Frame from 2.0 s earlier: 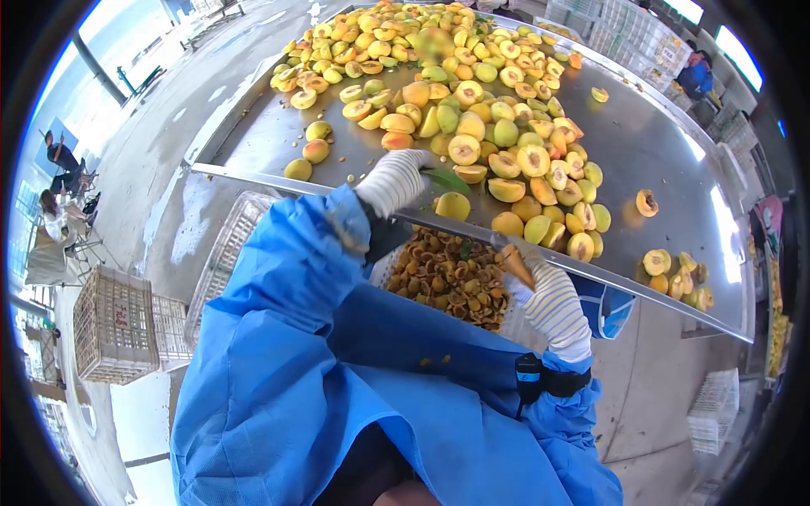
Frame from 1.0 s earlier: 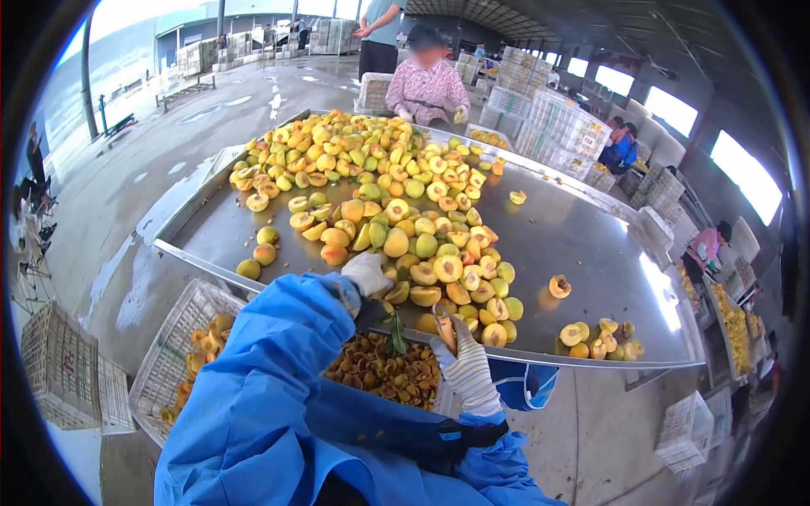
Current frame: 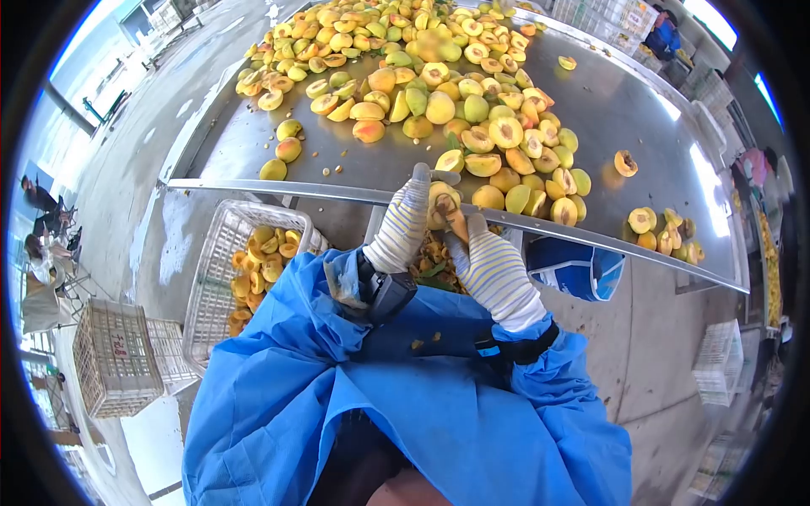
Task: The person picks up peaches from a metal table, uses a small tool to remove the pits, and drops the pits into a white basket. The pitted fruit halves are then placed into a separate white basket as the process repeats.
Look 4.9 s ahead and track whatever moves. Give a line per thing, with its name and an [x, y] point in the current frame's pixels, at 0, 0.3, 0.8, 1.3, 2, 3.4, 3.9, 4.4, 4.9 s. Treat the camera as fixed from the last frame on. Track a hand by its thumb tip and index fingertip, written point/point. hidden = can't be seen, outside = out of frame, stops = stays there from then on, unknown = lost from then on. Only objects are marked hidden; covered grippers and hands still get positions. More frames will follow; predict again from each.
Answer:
wooden-handled pitting tool: [456, 223] [456, 231] [441, 232] [442, 238] [444, 235] [493, 245] [485, 219] [463, 221] [465, 223]
yellow-green peach half: [433, 186] [433, 186] [433, 186] [433, 186] [433, 186] [433, 186] [426, 174] [443, 211] [445, 212]
left hand: [418, 165]/[451, 181] [418, 166]/[458, 191] [429, 174]/[451, 188] [436, 179]/[451, 186] [437, 173]/[455, 186] [431, 176]/[413, 161] [404, 139]/[438, 157] [430, 168]/[460, 194] [428, 170]/[462, 191]
right hand: [453, 240]/[467, 223] [452, 249]/[450, 233] [441, 249]/[427, 256] [452, 229]/[445, 261] [449, 236]/[440, 261] [492, 261]/[505, 242] [479, 239]/[487, 223] [458, 241]/[473, 227] [457, 240]/[473, 228]

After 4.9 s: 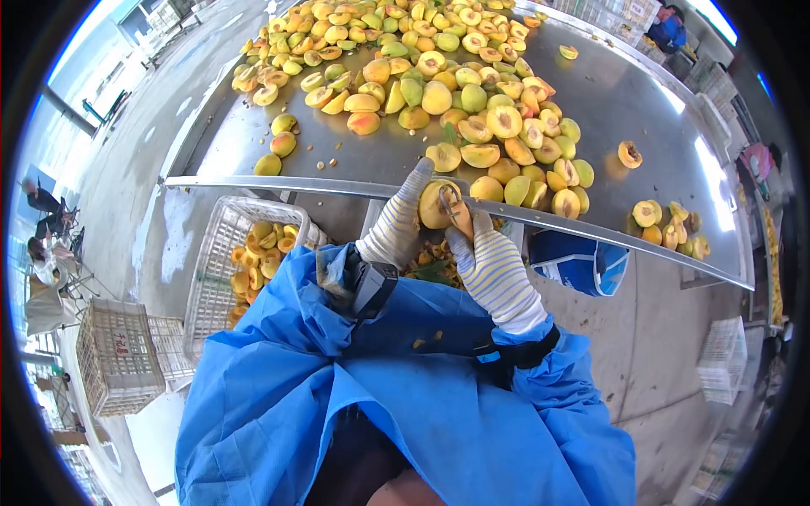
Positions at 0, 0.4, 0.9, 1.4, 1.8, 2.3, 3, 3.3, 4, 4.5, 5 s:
wooden-handled pitting tool: [459, 216] [457, 226] [450, 240] [454, 232] [443, 230] [437, 237] [432, 230] [428, 233] [428, 233] [440, 233] [489, 260]
yellow-green peach half: [439, 205] [431, 213] [433, 223] [434, 216] [439, 206] [438, 212] [424, 209] [427, 208] [430, 208] [416, 204] hidden
left hand: [420, 161]/[457, 183] [419, 166]/[446, 189] [435, 181]/[445, 197] [434, 169]/[456, 192] [430, 174]/[447, 185] [439, 178]/[450, 196] [426, 171]/[450, 184] [429, 176]/[444, 179] [430, 171]/[448, 183] [409, 162]/[417, 165] [293, 178]/[291, 175]
right hand: [451, 234]/[469, 222] [454, 247]/[473, 234] [447, 254]/[456, 235] [455, 246]/[442, 250] [434, 242]/[433, 247] [436, 243]/[438, 261] [439, 232]/[430, 256] [438, 230]/[426, 262] [437, 233]/[420, 257] [434, 249]/[430, 254] [487, 275]/[496, 252]

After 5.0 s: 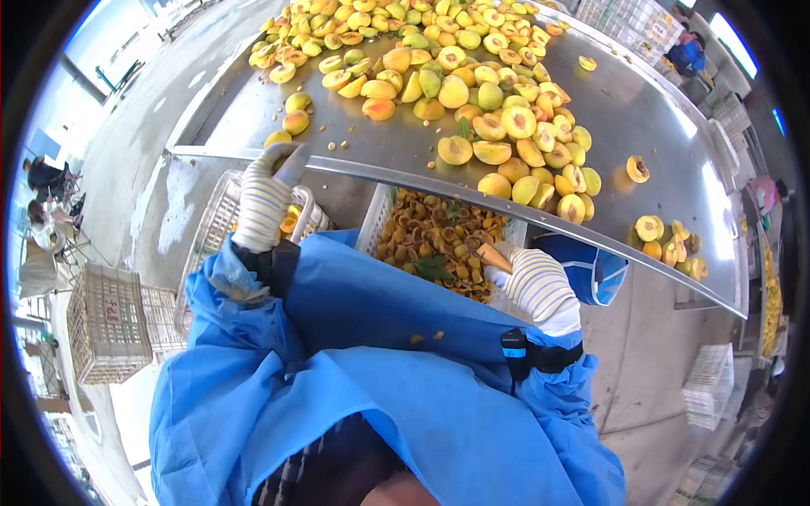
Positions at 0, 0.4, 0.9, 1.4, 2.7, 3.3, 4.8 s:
wooden-handled pitting tool: [492, 256] [502, 223] [511, 199] [471, 211] [459, 215] [450, 213] [561, 191]
yellow peach half: [454, 151] [454, 151] [460, 157] [459, 191] [454, 194] [457, 190] hidden
left hand: [306, 153]/[303, 151] [427, 132]/[412, 123] [465, 136]/[471, 133] [440, 150]/[460, 161] [449, 157]/[464, 167] [442, 153]/[465, 162] [507, 158]/[497, 149]
right hand: [489, 269]/[499, 248] [495, 239]/[509, 212] [499, 222]/[504, 211] [465, 228]/[486, 217] [457, 233]/[472, 209] [457, 222]/[440, 245] [549, 201]/[541, 199]

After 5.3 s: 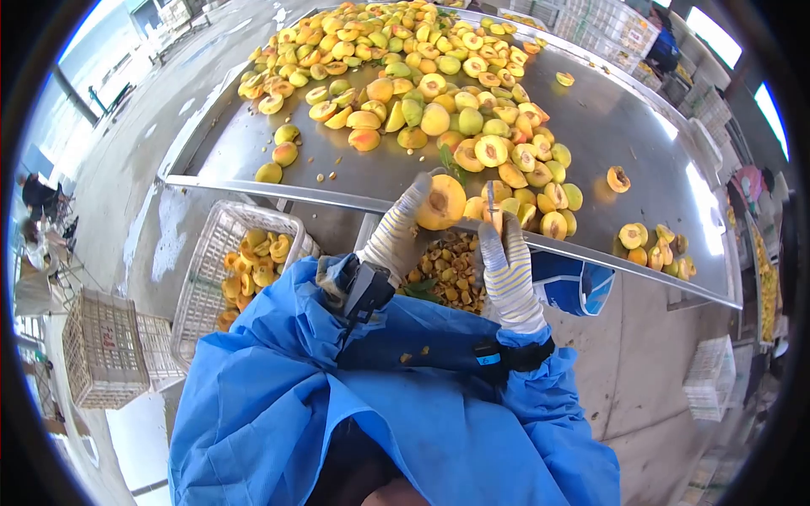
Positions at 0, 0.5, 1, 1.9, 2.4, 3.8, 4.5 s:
wooden-handled pitting tool: [492, 215] [453, 231] [442, 243] [438, 249] [437, 257] [538, 217] [465, 226]
orange-yellow peach half: [439, 202] [434, 215] [432, 221] [440, 223] [442, 231] hidden hidden
yellow peach half: [491, 151] [491, 151] [491, 151] [491, 151] [491, 151] [499, 132] [439, 211]
left hand: [422, 180]/[445, 181] [414, 181]/[446, 188] [414, 180]/[446, 204] [433, 185]/[450, 200] [438, 186]/[455, 212] [495, 161]/[497, 131] [407, 169]/[451, 187]
right hand: [481, 229]/[484, 221] [447, 249]/[465, 232] [434, 261]/[450, 246] [437, 255]/[431, 273] [446, 251]/[435, 281] [525, 227]/[528, 230] [459, 246]/[476, 216]

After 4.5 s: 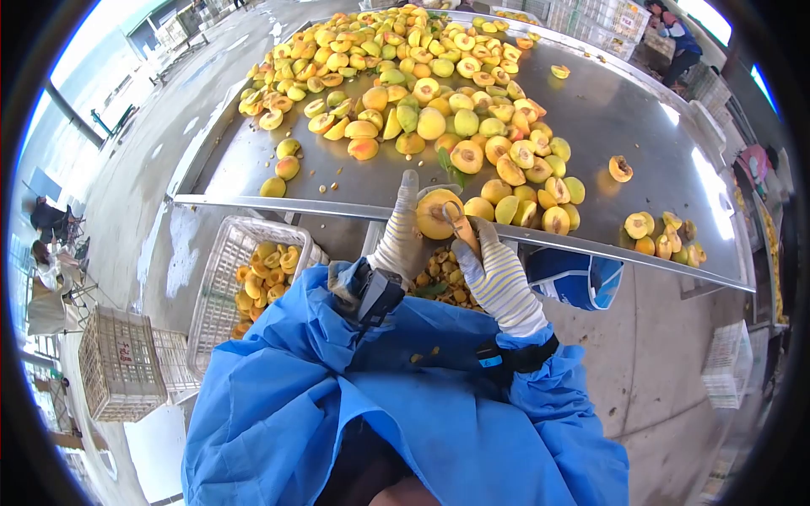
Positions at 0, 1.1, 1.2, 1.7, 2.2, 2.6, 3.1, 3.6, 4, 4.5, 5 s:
wooden-handled pitting tool: [462, 228] [454, 238] [463, 232] [445, 243] [433, 244] [434, 253] [428, 251] [455, 258] [479, 252] [519, 208] [501, 210]
yellow peach half: [438, 214] [437, 223] [434, 219] [427, 225] [427, 220] [434, 233] [430, 219] [408, 216] hidden hidden hidden
left hand: [401, 175]/[447, 190] [422, 187]/[447, 198] [419, 185]/[445, 194] [413, 189]/[440, 198] [405, 189]/[434, 219] [435, 193]/[446, 215] [417, 193]/[434, 188] [391, 176]/[421, 184] [344, 243]/[342, 232] [466, 150]/[449, 144] [463, 156]/[462, 146]
right hand: [456, 248]/[473, 217] [448, 251]/[465, 235] [455, 245]/[472, 228] [442, 259]/[458, 249] [440, 247]/[429, 273] [442, 253]/[431, 286] [442, 245]/[428, 275] [459, 262]/[454, 285] [473, 268]/[480, 257] [509, 221]/[505, 224] [489, 231]/[501, 210]

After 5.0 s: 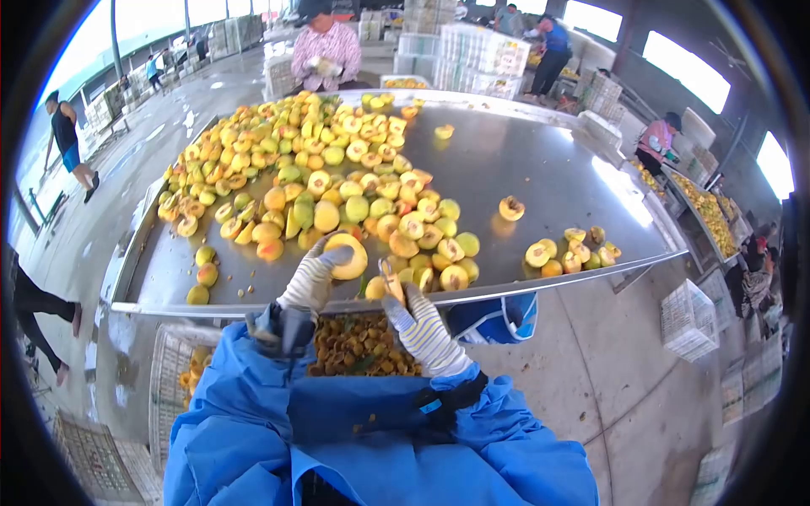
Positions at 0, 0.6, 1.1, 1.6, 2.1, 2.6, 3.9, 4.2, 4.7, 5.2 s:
wooden-handled pitting tool: [392, 286] [359, 309] [360, 317] [398, 282] [368, 310] [355, 317] [347, 329] [347, 328] [398, 357] [398, 351]
orange peach half: [344, 257] [343, 296] [344, 301] [364, 303] [345, 300] [340, 308] [349, 311] [340, 300] [269, 327] hidden
left hand: [349, 248]/[350, 237] [307, 272]/[340, 272] [319, 273]/[344, 282] [346, 292]/[371, 280] [323, 278]/[341, 272] [320, 274]/[341, 281] [343, 280]/[356, 287] [326, 273]/[343, 279] [271, 301]/[278, 301] [356, 287]/[352, 275]
right hand: [386, 307]/[393, 286] [357, 328]/[370, 312] [358, 334]/[365, 309] [379, 296]/[392, 280] [364, 323]/[377, 313] [353, 334]/[363, 316] [352, 332]/[353, 356] [348, 331]/[354, 354] [401, 367]/[401, 350] [403, 361]/[397, 331]

